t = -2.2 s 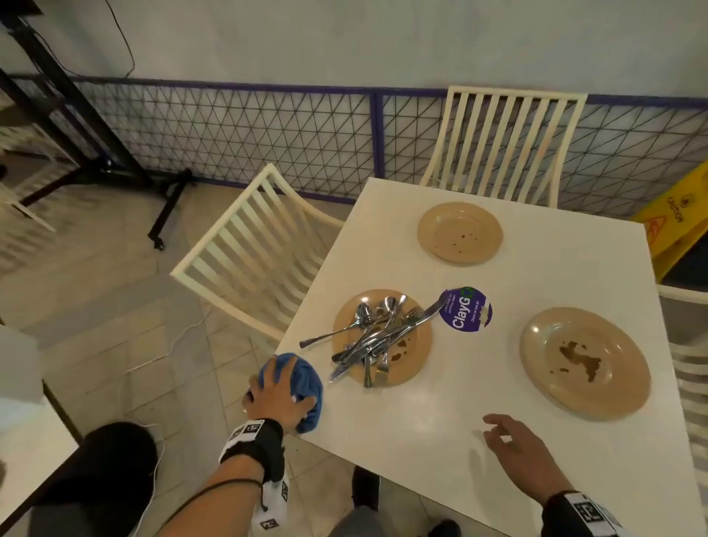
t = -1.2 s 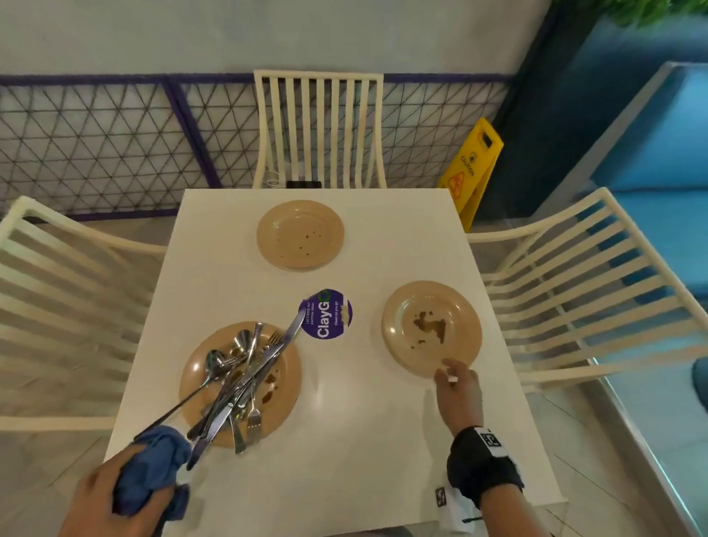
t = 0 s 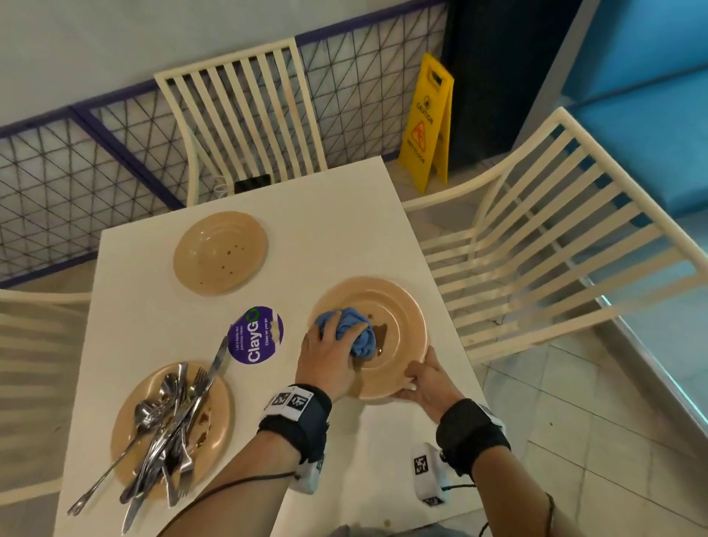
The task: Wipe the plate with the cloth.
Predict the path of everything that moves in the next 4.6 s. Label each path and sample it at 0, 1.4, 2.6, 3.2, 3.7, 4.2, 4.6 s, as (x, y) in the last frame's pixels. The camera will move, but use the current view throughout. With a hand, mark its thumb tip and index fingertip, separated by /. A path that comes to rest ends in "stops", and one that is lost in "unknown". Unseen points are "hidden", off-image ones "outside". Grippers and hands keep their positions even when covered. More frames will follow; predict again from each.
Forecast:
blue cloth: (350, 331) (325, 324) (326, 306) (330, 298) (335, 297) (345, 308) (257, 303)
tan plate: (368, 337) (368, 333) (349, 339) (334, 335) (334, 325) (333, 311) (356, 331)
left hand: (351, 356)/(361, 320) (329, 358)/(341, 319) (326, 329)/(325, 284) (348, 322)/(347, 272) (351, 326)/(350, 274) (367, 336)/(369, 283) (257, 310)/(259, 275)
right hand: (404, 372)/(407, 338) (418, 374)/(400, 329) (399, 370)/(381, 329) (390, 363)/(370, 325) (388, 355)/(369, 317) (387, 341)/(370, 305) (410, 351)/(399, 325)

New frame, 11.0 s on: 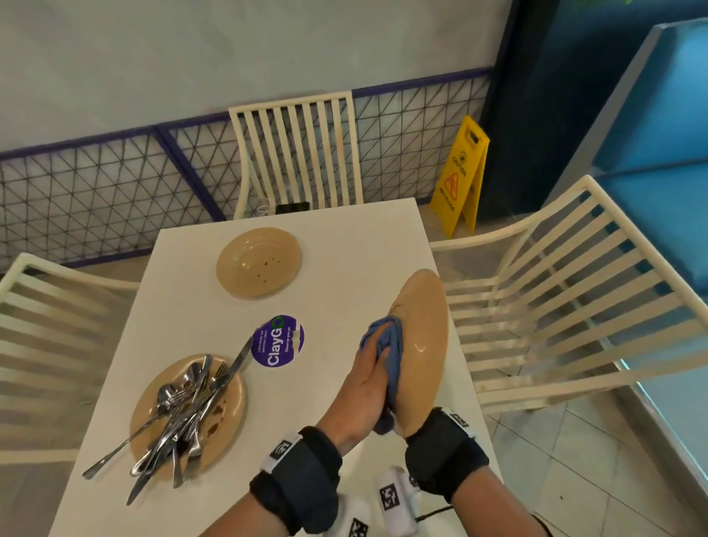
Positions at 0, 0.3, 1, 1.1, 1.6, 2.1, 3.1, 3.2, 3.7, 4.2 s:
blue cloth: hidden hidden (245, 351) (236, 345) (207, 280) (218, 241) (280, 274) (296, 268) (286, 275) (309, 285)
tan plate: hidden hidden (390, 347) (391, 347) (405, 331) stops
tan plate: (259, 262) (259, 262) (259, 262) (259, 262) (259, 262) (258, 262) (292, 285) (287, 286) (315, 311) (334, 333)

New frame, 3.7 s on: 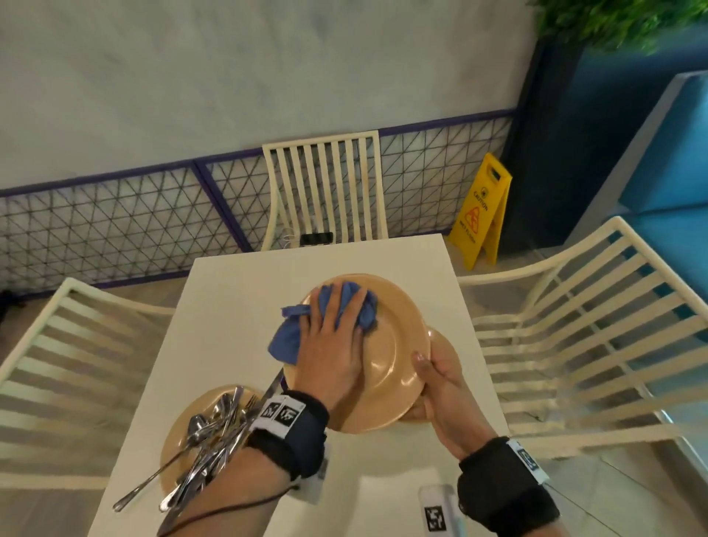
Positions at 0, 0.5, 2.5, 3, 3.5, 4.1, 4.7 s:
blue cloth: (330, 314) (353, 325) (434, 413) (338, 377) hidden hidden hidden
tan plate: (358, 352) (379, 376) hidden (336, 403) hidden hidden hidden
left hand: (359, 327)/(359, 288) (374, 342)/(379, 303) (383, 446)/(409, 424) (338, 387)/(367, 360) unknown
right hand: (414, 353)/(404, 334) (440, 364)/(425, 347) unknown

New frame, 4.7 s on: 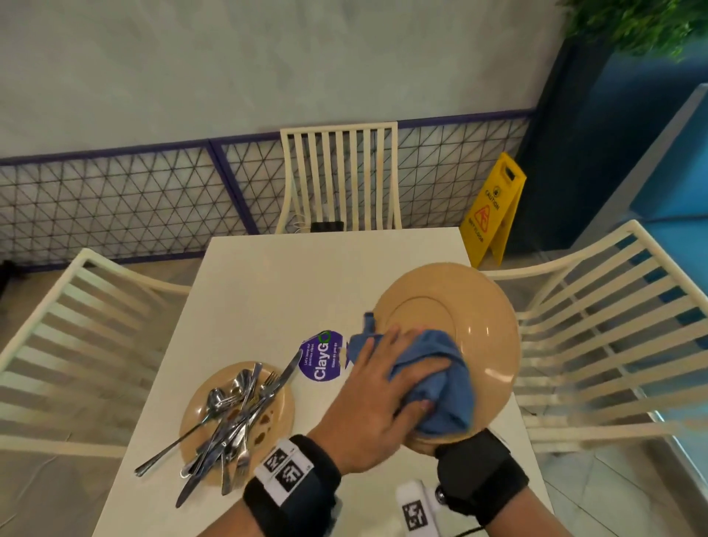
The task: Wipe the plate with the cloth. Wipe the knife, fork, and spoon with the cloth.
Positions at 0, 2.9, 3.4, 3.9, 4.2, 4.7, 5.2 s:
blue cloth: hidden (195, 353) (196, 368) (198, 386) (282, 356) (300, 382) (291, 366)
steel table knife: hidden (242, 391) (226, 411) (266, 370) (259, 338) (292, 402) (319, 401)

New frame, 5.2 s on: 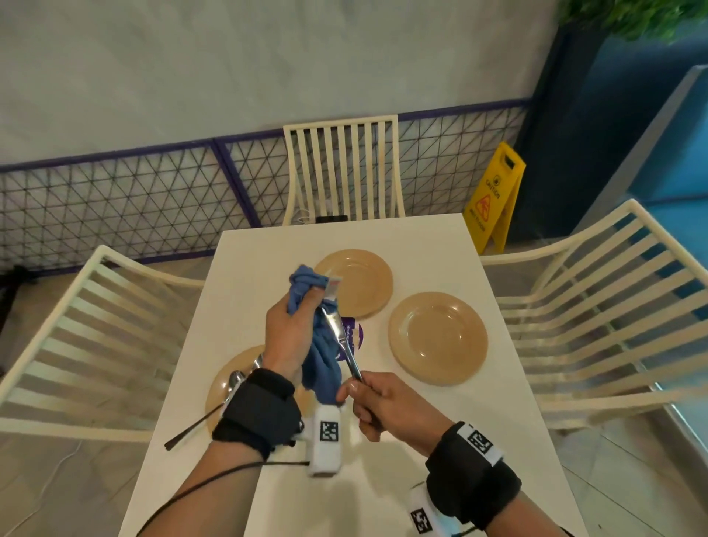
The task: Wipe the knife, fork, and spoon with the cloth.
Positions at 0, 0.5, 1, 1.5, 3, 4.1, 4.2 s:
blue cloth: (315, 334) (321, 334) (326, 345) (333, 369) (317, 412) (210, 457) (201, 452)
steel table knife: (348, 354) (363, 370) (342, 355) (336, 367) (366, 331) (365, 430) (365, 430)
left hand: (320, 288)/(324, 293) (321, 297)/(329, 301) (333, 321)/(339, 322) (347, 353)/(351, 371) (333, 407)/(336, 412) (215, 443)/(216, 430) (207, 439)/(208, 423)
right hand: (352, 380)/(342, 402) (367, 379)/(380, 413) (349, 371)/(361, 401) (353, 344)/(342, 348) (382, 283)/(367, 291) (354, 375)/(365, 375) (334, 384)/(336, 385)

